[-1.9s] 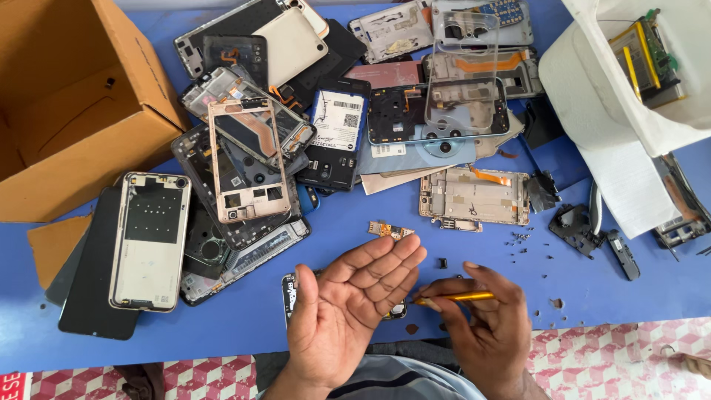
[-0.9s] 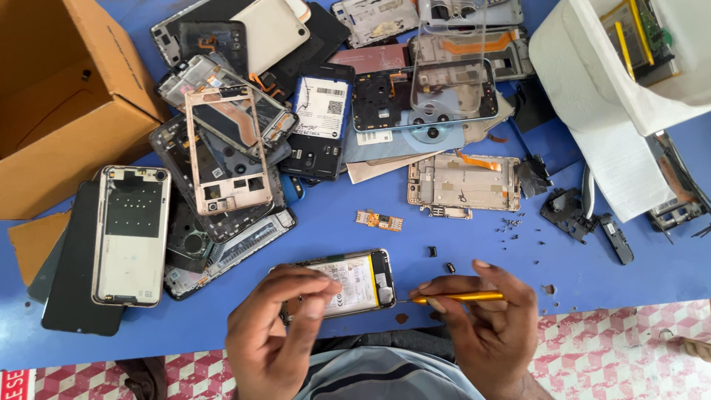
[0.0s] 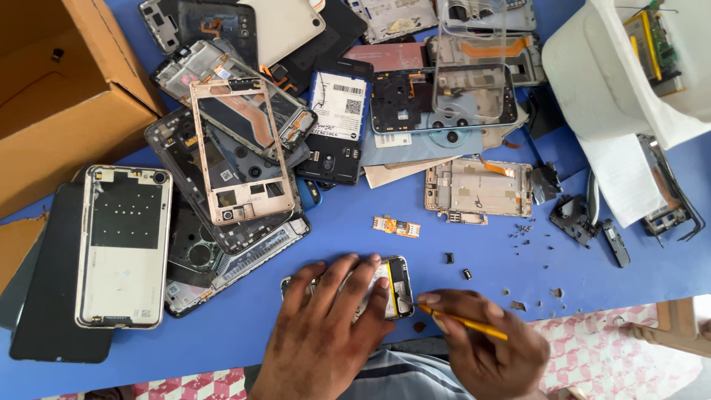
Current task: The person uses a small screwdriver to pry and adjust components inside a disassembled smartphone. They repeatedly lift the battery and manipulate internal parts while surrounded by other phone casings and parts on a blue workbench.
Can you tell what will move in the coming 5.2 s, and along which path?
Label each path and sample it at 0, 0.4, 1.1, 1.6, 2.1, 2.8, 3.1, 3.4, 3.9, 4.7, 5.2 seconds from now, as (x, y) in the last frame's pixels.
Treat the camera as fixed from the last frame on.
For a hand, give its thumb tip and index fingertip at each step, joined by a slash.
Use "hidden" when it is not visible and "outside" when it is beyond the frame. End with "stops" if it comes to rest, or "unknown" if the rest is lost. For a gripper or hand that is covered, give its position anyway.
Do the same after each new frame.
small gold screwdriver: (460, 321) (445, 323) (465, 320) (505, 329) (522, 350) (526, 354) (538, 375) (535, 378) (530, 379) (520, 365) (520, 341)
left hand: (391, 333)/(379, 287) (393, 332)/(378, 288) (394, 321)/(379, 284) (422, 313)/(401, 293) (436, 320)/(424, 301) (430, 323)/(427, 310) (429, 337)/(436, 329) (429, 338)/(442, 331) (433, 339)/(441, 331) (435, 326)/(441, 317) (440, 321)/(441, 311)
right hand: (446, 312)/(487, 285) (440, 316)/(477, 305) (462, 313)/(504, 293) (498, 326)/(540, 322) (522, 357)/(493, 330) (531, 358)/(501, 330) (546, 366)/(519, 346) (624, 363)/(507, 362) (604, 377)/(504, 359) (545, 353)/(508, 333) (500, 322)/(477, 306)

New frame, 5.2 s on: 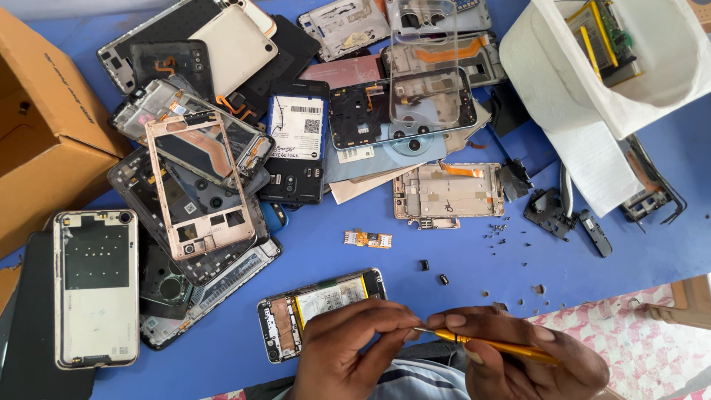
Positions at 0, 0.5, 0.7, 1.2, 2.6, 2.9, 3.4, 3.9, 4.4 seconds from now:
small gold screwdriver: (489, 344) (456, 295) (440, 281) (406, 273) (345, 283) (339, 278) (362, 267) (342, 273) (346, 276)
left hand: (411, 331)/(410, 321) (373, 326)/(342, 259) (359, 344)/(329, 279) (362, 363)/(351, 299) (370, 359)/(354, 296) (368, 359)/(352, 291) (365, 358)/(349, 291) (368, 360)/(352, 293) (365, 354)/(352, 292)
right hand: (469, 327)/(445, 313) (446, 293)/(499, 260) (432, 280)/(485, 248) (396, 277)/(432, 238) (362, 291)/(344, 275) (353, 282)/(340, 263) (368, 283)/(361, 254) (346, 280)/(346, 251) (338, 284)/(352, 249)

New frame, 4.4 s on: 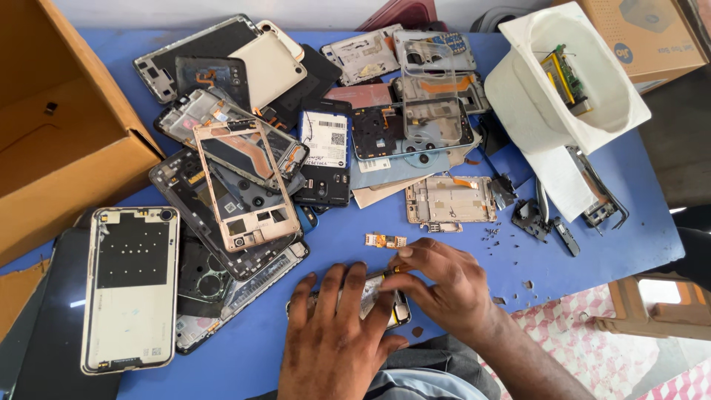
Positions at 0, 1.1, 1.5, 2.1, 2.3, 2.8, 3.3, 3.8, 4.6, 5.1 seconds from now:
left hand: (400, 348)/(387, 289) (402, 351)/(391, 285) (401, 350)/(389, 287) (402, 348)/(390, 281) (401, 349)/(393, 280) (406, 346)/(394, 280) (408, 345)/(397, 279) (410, 343)/(400, 277) (417, 344)/(402, 279) (413, 350)/(400, 280)
right hand: (382, 277)/(407, 238) (388, 280)/(410, 246) (388, 286)/(397, 253) (410, 271)/(400, 267) (402, 265)/(404, 252) (408, 266)/(403, 264) (414, 271)/(406, 263) (408, 273)/(411, 248) (395, 269)/(396, 232) (404, 275)/(404, 250)

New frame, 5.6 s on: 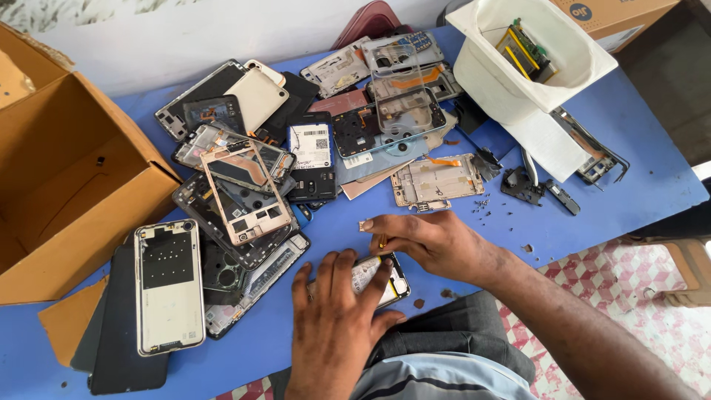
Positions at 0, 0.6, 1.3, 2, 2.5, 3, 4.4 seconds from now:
small gold screwdriver: (381, 241) (382, 242) (380, 248) (373, 247) (371, 246) (383, 244) (560, 196)
left hand: (403, 321)/(387, 262) (392, 318)/(384, 270) (384, 315)/(375, 273) (364, 327)/(345, 273) (361, 331)/(340, 272) (362, 326)/(339, 270) (394, 323)/(384, 285)
right hand: (384, 249)/(371, 224) (385, 256)/(369, 222) (386, 250)/(386, 218) (384, 253)/(374, 227) (386, 248)/(373, 231) (389, 245)/(375, 226) (545, 204)/(598, 173)

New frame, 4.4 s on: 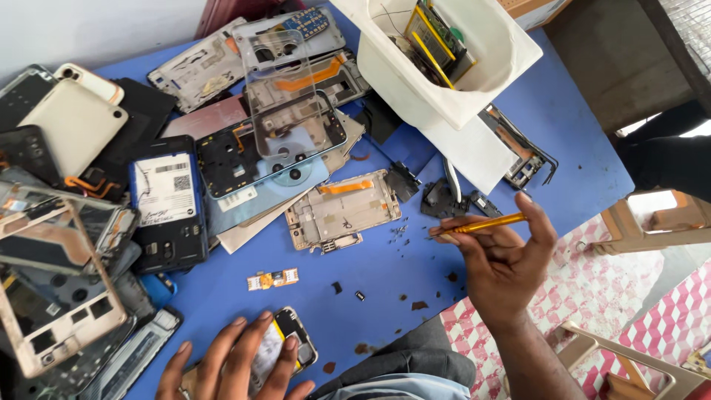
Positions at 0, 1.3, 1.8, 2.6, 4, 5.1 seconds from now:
small gold screwdriver: (480, 224) (461, 207) (443, 277) (413, 311) (402, 351) (326, 339)
left hand: (306, 390)/(291, 344) (305, 353)/(290, 334) (379, 344)/(363, 308) (343, 365)/(329, 361) (331, 365)/(323, 357) (320, 385)/(293, 350)
right hand: (465, 232)/(519, 199) (445, 217)/(500, 172) (427, 291)/(502, 221) (393, 330)/(477, 247) (376, 365)/(354, 352) (322, 333)/(336, 315)

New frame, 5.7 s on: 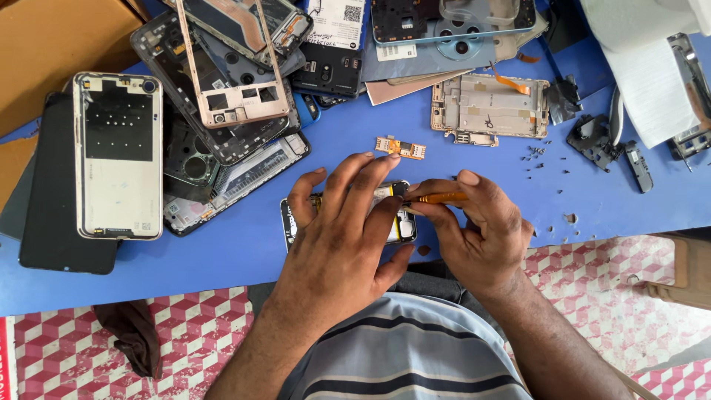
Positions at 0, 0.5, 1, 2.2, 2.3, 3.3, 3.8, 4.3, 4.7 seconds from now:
small gold screwdriver: (435, 198) (432, 195) (429, 196) (402, 198) (397, 197) (387, 188) (403, 190) (387, 198) (404, 187)
left hand: (408, 252)/(392, 206) (404, 252)/(389, 201) (388, 242)/(369, 201) (379, 246)/(360, 207) (379, 246)/(361, 206) (378, 245)/(363, 199) stops
right hand: (422, 197)/(465, 170) (417, 197)/(459, 168) (417, 197)/(458, 166) (406, 192)/(407, 166) (399, 195)/(404, 165) (381, 195)/(394, 161) (390, 207)/(401, 163) (392, 196)/(406, 168) (398, 196)/(415, 155)

